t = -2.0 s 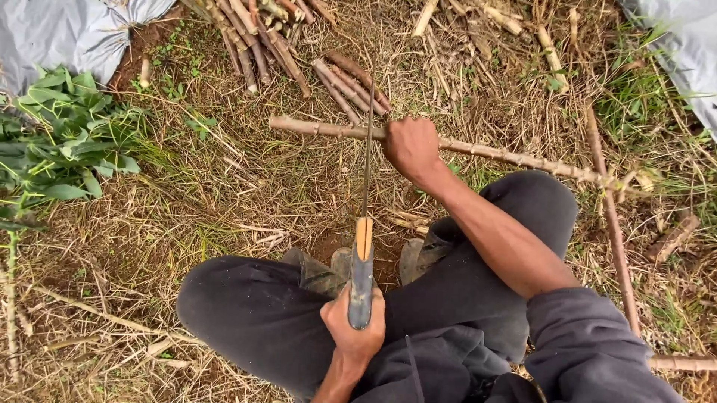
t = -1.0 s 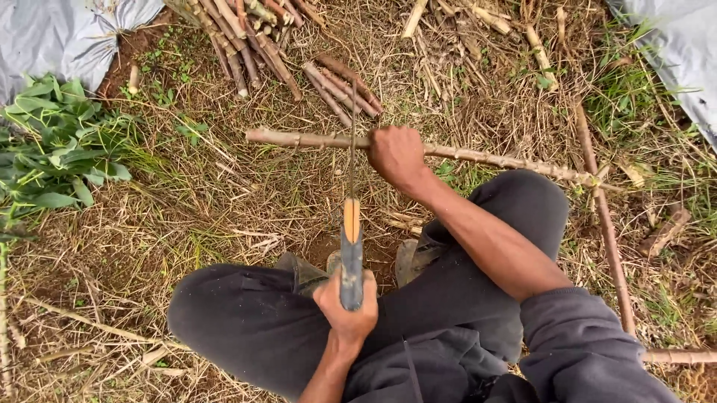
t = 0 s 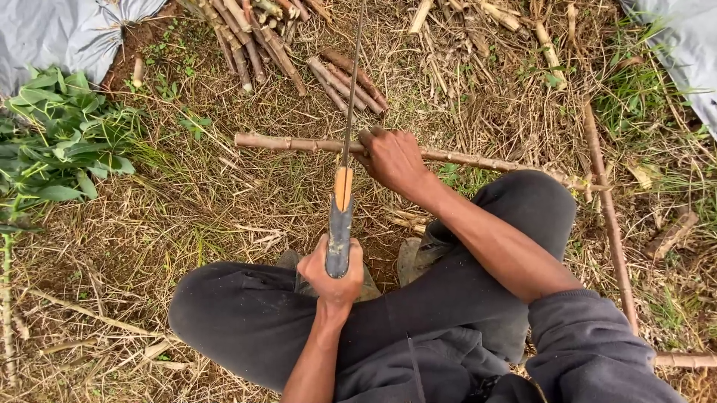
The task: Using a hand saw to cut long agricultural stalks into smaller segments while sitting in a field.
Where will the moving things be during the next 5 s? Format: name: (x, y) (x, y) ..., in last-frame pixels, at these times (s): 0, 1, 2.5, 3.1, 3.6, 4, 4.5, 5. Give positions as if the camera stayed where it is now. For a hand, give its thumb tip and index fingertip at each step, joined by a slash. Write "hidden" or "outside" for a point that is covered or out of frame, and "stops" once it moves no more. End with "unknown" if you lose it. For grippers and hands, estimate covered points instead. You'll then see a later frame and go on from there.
hand saw with orange and grey handle: (344, 179) (361, 223) (358, 220) (359, 224) (358, 222) (360, 227) (357, 210) (354, 190)
long knobby stalk with forked end: (420, 153) (451, 139) (450, 139) (445, 150) (435, 156) (436, 152) (436, 157) (429, 164)
left hand: (352, 238)/(352, 249) (370, 290)/(367, 288) (372, 287)/(365, 294) (375, 290)/(366, 293) (370, 292)/(364, 289) (371, 298)/(360, 289) (367, 274)/(363, 276) (365, 242)/(362, 260)
right hand: (360, 151)/(370, 151) (387, 120)/(398, 138) (382, 115)/(394, 135) (380, 122)/(389, 143) (376, 128)/(385, 150) (377, 123)/(388, 144) (376, 137)/(387, 156) (373, 156)/(376, 162)

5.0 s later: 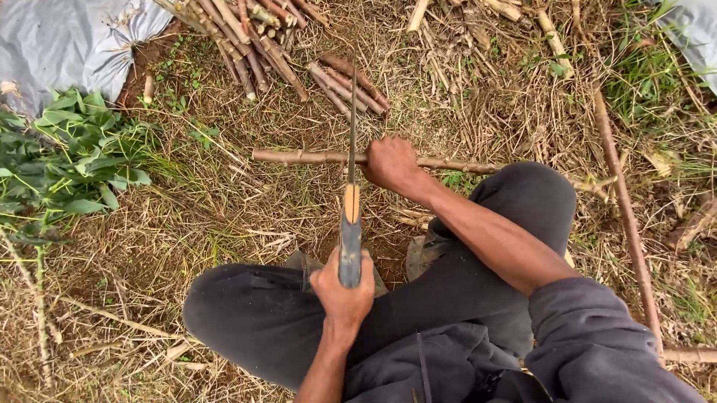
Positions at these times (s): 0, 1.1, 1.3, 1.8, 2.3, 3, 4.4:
hand saw with orange and grey handle: (352, 196) (344, 181) (345, 213) (233, 141) (185, 156) (192, 154) (191, 155)
long knobby stalk with forked end: (431, 163) (455, 171) (410, 114) (427, 101) (441, 80) (454, 78) (390, 50)
short cut stalk segment: hidden (320, 173) hidden hidden hidden hidden (343, 37)
left hand: (364, 246)/(363, 264) (357, 240)/(356, 248) (357, 263)/(356, 283) (241, 216)/(245, 234) (196, 240)/(200, 243) (201, 241)/(203, 243) (206, 245)/(208, 248)
right hand: (375, 160)/(378, 165) (368, 159)/(371, 163) (384, 123)/(389, 130) (400, 112)/(403, 115) (432, 90)/(432, 91) (441, 95)/(454, 91) (390, 51)/(398, 48)

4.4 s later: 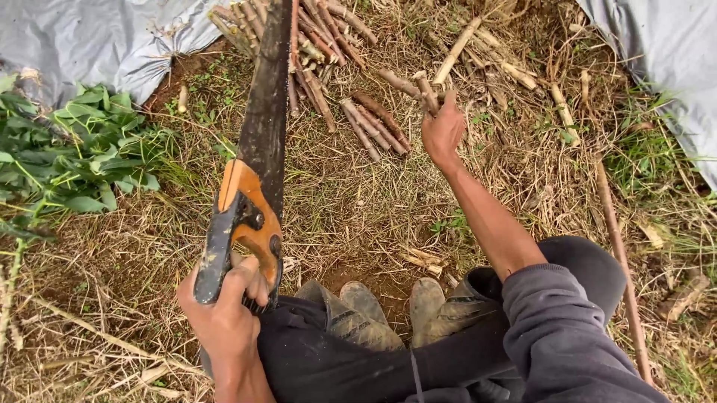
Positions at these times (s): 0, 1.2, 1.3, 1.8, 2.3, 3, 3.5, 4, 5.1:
hand saw with orange and grey handle: (251, 174) (266, 183) (270, 185) (299, 181) (302, 177) (301, 187) (372, 218) (382, 222) (385, 229)
long knobby stalk with forked end: (430, 98) (412, 130) (411, 132) (408, 146) (406, 183) (477, 155) (432, 162) (455, 159) (458, 169)
short cut stalk segment: (398, 83) (371, 102) stops
left hand: (248, 266)/(249, 269) (264, 273)/(266, 280) (266, 276)/(268, 283) (290, 271)/(291, 279) (298, 256)/(299, 280) (310, 267)/(310, 279) (371, 283)/(366, 288) (379, 284)/(377, 287) (386, 294)/(383, 302)
right hand: (430, 100)/(439, 98) (412, 144)/(419, 149) (415, 144)/(420, 149) (405, 143)/(416, 127) (408, 197)/(418, 195) (413, 145)/(427, 147) (400, 147)/(407, 151) (400, 144)/(410, 152) (419, 159)/(424, 165)

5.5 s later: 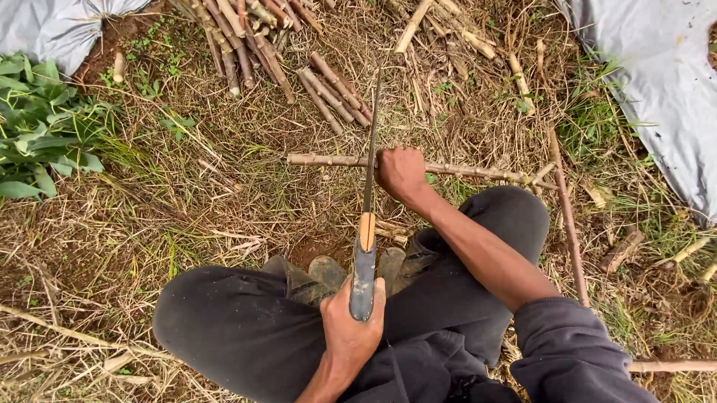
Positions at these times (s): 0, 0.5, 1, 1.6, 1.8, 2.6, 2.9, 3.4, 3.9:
hand saw with orange and grey handle: (367, 222) (360, 229) (354, 208) (330, 205) (327, 204) (340, 223) (342, 233) (343, 222) (354, 220)
long knobby stalk with forked end: (419, 167) (399, 173) (399, 174) (382, 169) (374, 164) (386, 151) (395, 161) (391, 169) (403, 150)
left hand: (380, 285)/(374, 295) (375, 293)/(368, 295) (364, 265)/(362, 272) (339, 267)/(334, 269) (340, 266)/(333, 259) (352, 283)/(343, 291) (356, 295)/(351, 297) (358, 283)/(357, 285) (363, 284)/(359, 283)
right hand: (376, 152)/(385, 170) (366, 159)/(375, 173) (366, 157)/(372, 171) (363, 167)/(370, 173) (356, 163)/(355, 163) (363, 142)/(377, 159) (365, 155)/(380, 160) (361, 161)/(376, 171) (385, 139)/(393, 153)

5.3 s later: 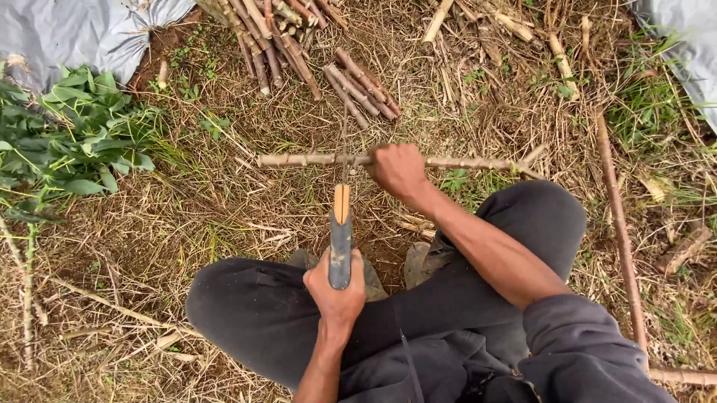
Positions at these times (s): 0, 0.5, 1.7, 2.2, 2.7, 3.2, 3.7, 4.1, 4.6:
hand saw with orange and grey handle: (342, 196) (334, 205) (350, 220) (344, 206) (320, 205) (347, 245) (333, 212) (338, 216) (344, 251)
long knobby stalk with forked end: (401, 161) (389, 163) (411, 149) (397, 161) (382, 168) (398, 152) (391, 156) (398, 148) (393, 141)
left hand: (359, 247)/(355, 273) (359, 266)/(355, 260) (363, 279)/(358, 278) (359, 264)/(356, 266) (341, 265)/(339, 260) (365, 306)/(361, 309) (352, 272)/(352, 275) (357, 277)/(353, 274) (362, 315)/(358, 312)
right hand: (376, 155)/(375, 157) (371, 151)/(374, 162) (377, 132)/(393, 152) (367, 147)/(381, 161) (343, 169)/(363, 168) (363, 149)/(384, 150) (347, 156)/(374, 165) (353, 151)/(371, 143) (358, 136)/(379, 145)

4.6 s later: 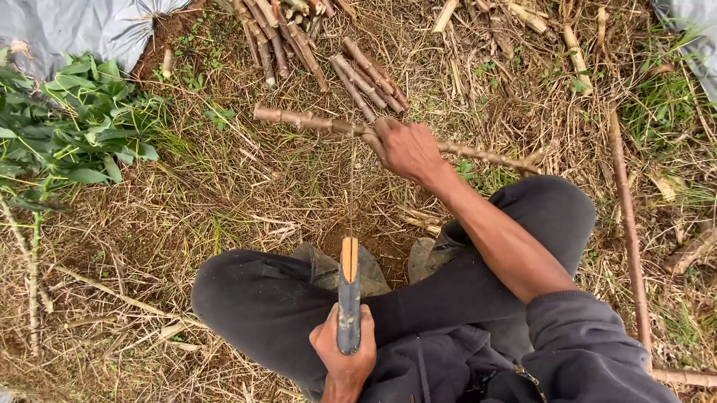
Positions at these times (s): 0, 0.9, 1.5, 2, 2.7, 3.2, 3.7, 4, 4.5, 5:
hand saw with orange and grey handle: (350, 246) (342, 207) (366, 232) (369, 199) (376, 208) (376, 224) (373, 225) (370, 218) (396, 180) (402, 174)
long knobby stalk with forked end: (401, 138) (383, 148) (430, 152) (419, 113) (443, 99) (436, 107) (430, 137) (431, 137) (478, 136) (494, 135)
left hand: (366, 311)/(361, 308) (361, 269)/(359, 270) (383, 293)/(378, 297) (383, 272)/(375, 265) (379, 278)/(377, 275) (382, 296)/(378, 307) (386, 295)/(383, 295) (383, 289)/(378, 298) (384, 249)/(376, 251) (383, 247)/(374, 248)
right hand: (366, 132)/(387, 141) (351, 152)/(372, 151) (379, 147)/(401, 154) (388, 105)/(408, 113) (410, 80)/(430, 105) (406, 93)/(414, 92) (386, 121)/(398, 132) (383, 121)/(402, 135) (439, 111)/(455, 132) (447, 126)/(471, 126)

